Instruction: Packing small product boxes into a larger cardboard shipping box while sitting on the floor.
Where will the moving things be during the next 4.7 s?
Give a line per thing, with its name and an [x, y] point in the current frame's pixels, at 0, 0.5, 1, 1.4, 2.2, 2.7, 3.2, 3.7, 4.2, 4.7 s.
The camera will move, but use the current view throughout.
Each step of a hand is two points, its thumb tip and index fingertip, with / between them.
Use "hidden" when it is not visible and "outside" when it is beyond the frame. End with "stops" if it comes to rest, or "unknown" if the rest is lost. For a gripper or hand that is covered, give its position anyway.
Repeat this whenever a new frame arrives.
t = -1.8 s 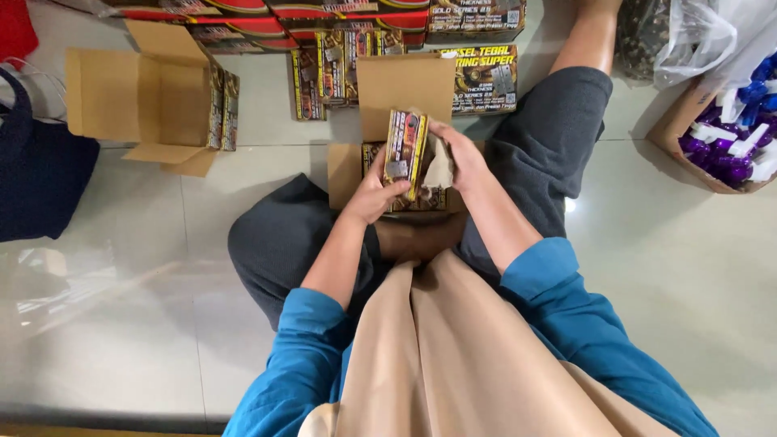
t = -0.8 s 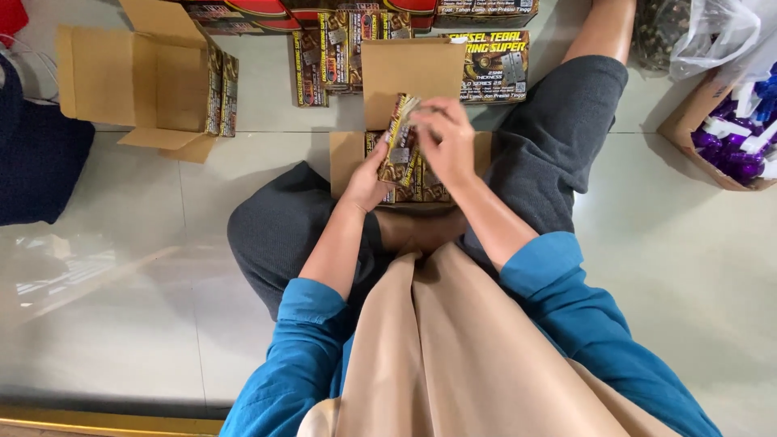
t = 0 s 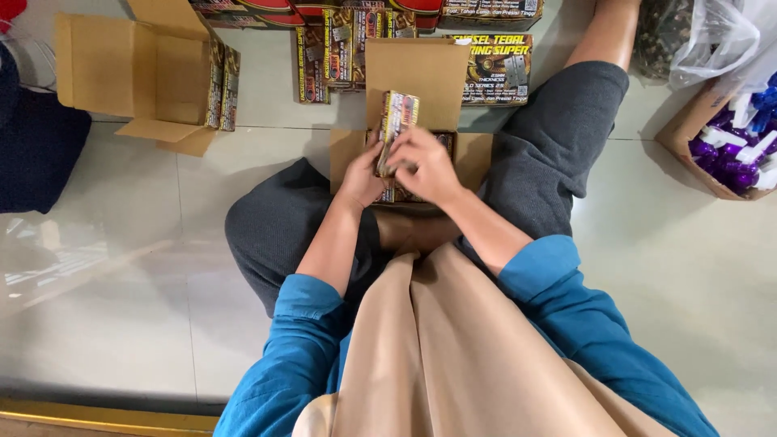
small black and yellow product box: [397, 132] [396, 142] [399, 145] [376, 133] [392, 146] [398, 155] [395, 156] [401, 174] [399, 174] [407, 146]
beige wiping cloth: [388, 161] [411, 136] [419, 125] [390, 168] [401, 157] [415, 120] [424, 120] [437, 175] [436, 177] [435, 186]
left hand: [383, 139]/[387, 123] [386, 158]/[385, 123] [389, 139]/[391, 131] [369, 127]/[366, 114] [387, 134]/[399, 138] [392, 145]/[402, 148] [394, 157]/[398, 147] [409, 176]/[412, 169] [406, 174]/[410, 167] [365, 149]/[366, 104]
right hand: [399, 160]/[389, 164] [417, 136]/[408, 135] [429, 127]/[417, 123] [402, 167]/[392, 173] [409, 151]/[396, 155] [430, 118]/[418, 123] [439, 121]/[427, 121] [435, 138]/[420, 141] [434, 137]/[421, 142] [432, 137]/[432, 127]

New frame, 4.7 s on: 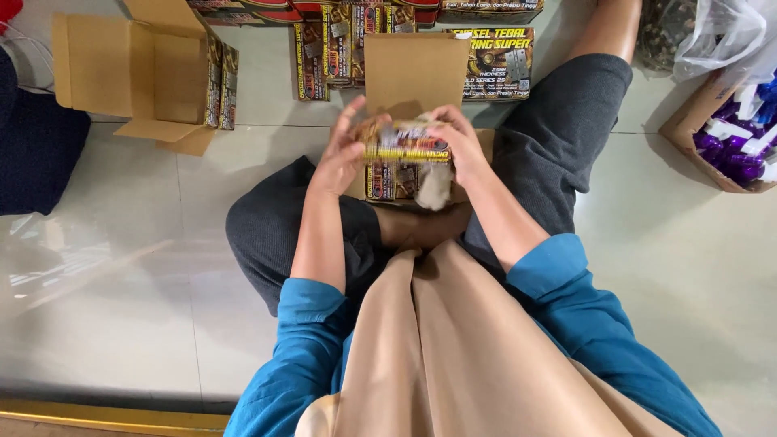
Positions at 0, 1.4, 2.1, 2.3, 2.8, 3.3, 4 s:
small black and yellow product box: [407, 142] [378, 147] [381, 150] [389, 159] [398, 174] [389, 175] [385, 163]
beige wiping cloth: [435, 182] [379, 185] [383, 176] [404, 153] [440, 158] [439, 174] [429, 175]
left hand: [363, 146]/[364, 100] [365, 119]/[367, 102] [367, 125]/[369, 117] [386, 131]/[383, 125] [413, 188]/[412, 137] [402, 178]/[406, 143] [383, 153]/[403, 133]
right hand: [431, 133]/[431, 123] [381, 179]/[375, 183] [382, 169]/[373, 168] [405, 140]/[394, 140] [436, 114]/[427, 106] [415, 145]/[408, 141] [410, 141]/[407, 137]

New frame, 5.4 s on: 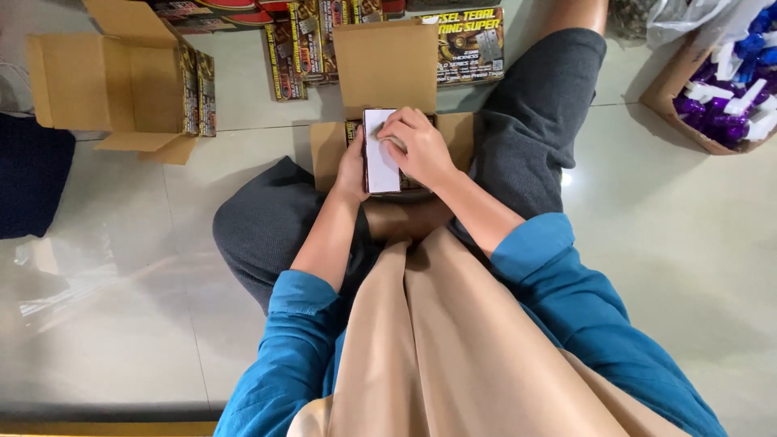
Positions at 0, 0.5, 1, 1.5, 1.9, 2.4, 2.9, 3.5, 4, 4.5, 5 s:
small black and yellow product box: [381, 152] [386, 159] [384, 153] [384, 156] [388, 161] [388, 158] [382, 153] [373, 152] [404, 151] [396, 153] [396, 152]
beige wiping cloth: [388, 138] [410, 176] [392, 184] [374, 192] [406, 175] [408, 182] [386, 197] [420, 231] [438, 215] [439, 210] [445, 203]
left hand: [364, 127]/[386, 128] [369, 135]/[393, 138] [361, 137]/[391, 136] [367, 128]/[400, 130] [370, 135]/[393, 142] [369, 129]/[394, 134] [363, 120]/[399, 127] [357, 124]/[384, 122] [415, 152]/[391, 112] [370, 146]/[360, 116] [392, 179]/[380, 133]
right hand: [389, 140]/[384, 138] [389, 144]/[384, 146] [384, 171]/[378, 173] [381, 192]/[376, 192] [383, 129]/[379, 127] [394, 148]/[383, 147] [391, 197]/[384, 196] [392, 210]/[387, 207] [405, 178]/[414, 150] [407, 173]/[414, 146] [410, 172]/[416, 154]

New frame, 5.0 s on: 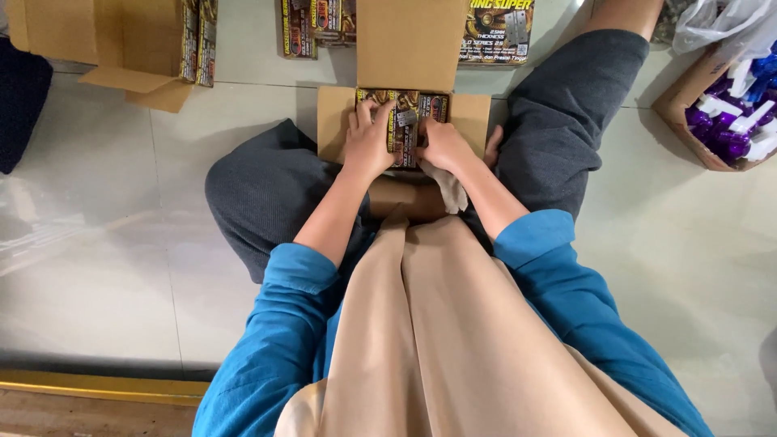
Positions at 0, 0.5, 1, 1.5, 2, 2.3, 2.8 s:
beige wiping cloth: [447, 187] [444, 194] [463, 135] [460, 137] [456, 134] [460, 135] [461, 172]
small black and yellow product box: [297, 23] [297, 23] [297, 23] [301, 19] [298, 39] [290, 59] [375, 85]
left hand: [397, 156]/[391, 106] [397, 140]/[389, 94] [328, 59]/[276, 33] [332, 58]/[285, 44] [320, 70]/[292, 67] [314, 76]/[293, 81] [399, 132]/[367, 102]
right hand: [415, 152]/[423, 134] [417, 153]/[419, 132] [472, 89]/[462, 84] [466, 90]/[461, 86] [463, 85]/[457, 83] [464, 89]/[458, 84] [431, 133]/[413, 110]

